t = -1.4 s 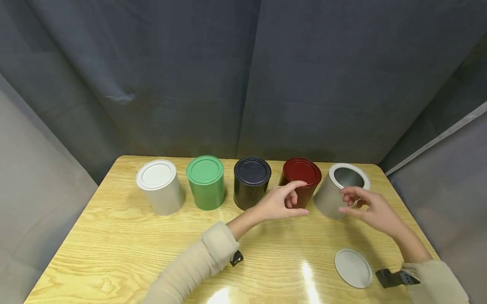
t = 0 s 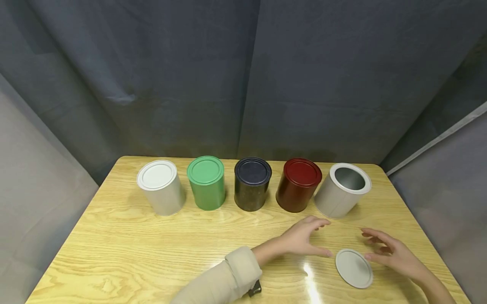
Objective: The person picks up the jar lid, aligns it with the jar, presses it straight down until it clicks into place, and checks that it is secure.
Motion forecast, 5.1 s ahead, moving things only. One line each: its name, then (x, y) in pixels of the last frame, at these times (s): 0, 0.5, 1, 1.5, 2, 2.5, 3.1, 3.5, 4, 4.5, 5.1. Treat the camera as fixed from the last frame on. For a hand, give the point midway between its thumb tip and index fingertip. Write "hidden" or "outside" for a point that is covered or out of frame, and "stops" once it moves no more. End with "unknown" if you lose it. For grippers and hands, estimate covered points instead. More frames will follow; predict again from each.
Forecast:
light gray round lid: (354, 269) (354, 269) (354, 269) (354, 269) (354, 267) (352, 263) (351, 264) (352, 262) (354, 256) (356, 252) (358, 246)
left hand: (335, 236) (343, 241) (345, 244) (344, 249) (343, 254) (345, 256) (345, 255) (346, 252) (346, 245) (348, 241) (348, 235)
right hand: (367, 237) (368, 245) (365, 253) (363, 257) (362, 257) (360, 256) (360, 260) (361, 260) (363, 253) (365, 249) (366, 244)

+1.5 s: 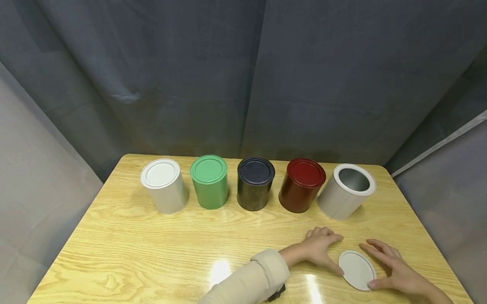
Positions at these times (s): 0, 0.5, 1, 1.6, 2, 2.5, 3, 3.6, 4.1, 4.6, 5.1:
light gray round lid: (357, 270) (357, 269) (355, 265) (355, 266) (355, 264) (357, 258) (359, 254) (361, 248) (364, 240) (366, 230) (367, 222)
left hand: (348, 251) (346, 256) (348, 258) (348, 256) (349, 253) (350, 247) (351, 243) (352, 237) (353, 230) (354, 221) (355, 213)
right hand: (367, 259) (365, 260) (363, 258) (364, 262) (364, 262) (367, 255) (369, 251) (370, 246) (373, 240) (376, 231) (377, 223)

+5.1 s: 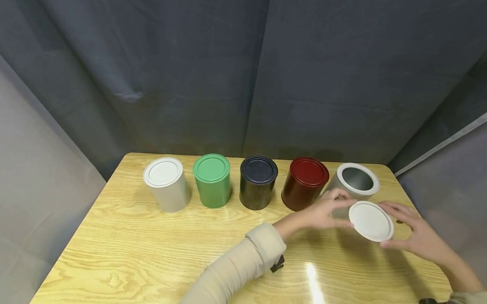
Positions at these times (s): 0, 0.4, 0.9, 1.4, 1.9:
light gray round lid: (371, 221) (372, 211) (371, 197) (369, 184) (368, 171)
left hand: (358, 212) (361, 204) (363, 194) (361, 182) (362, 170)
right hand: (381, 222) (382, 214) (381, 199) (380, 185) (378, 173)

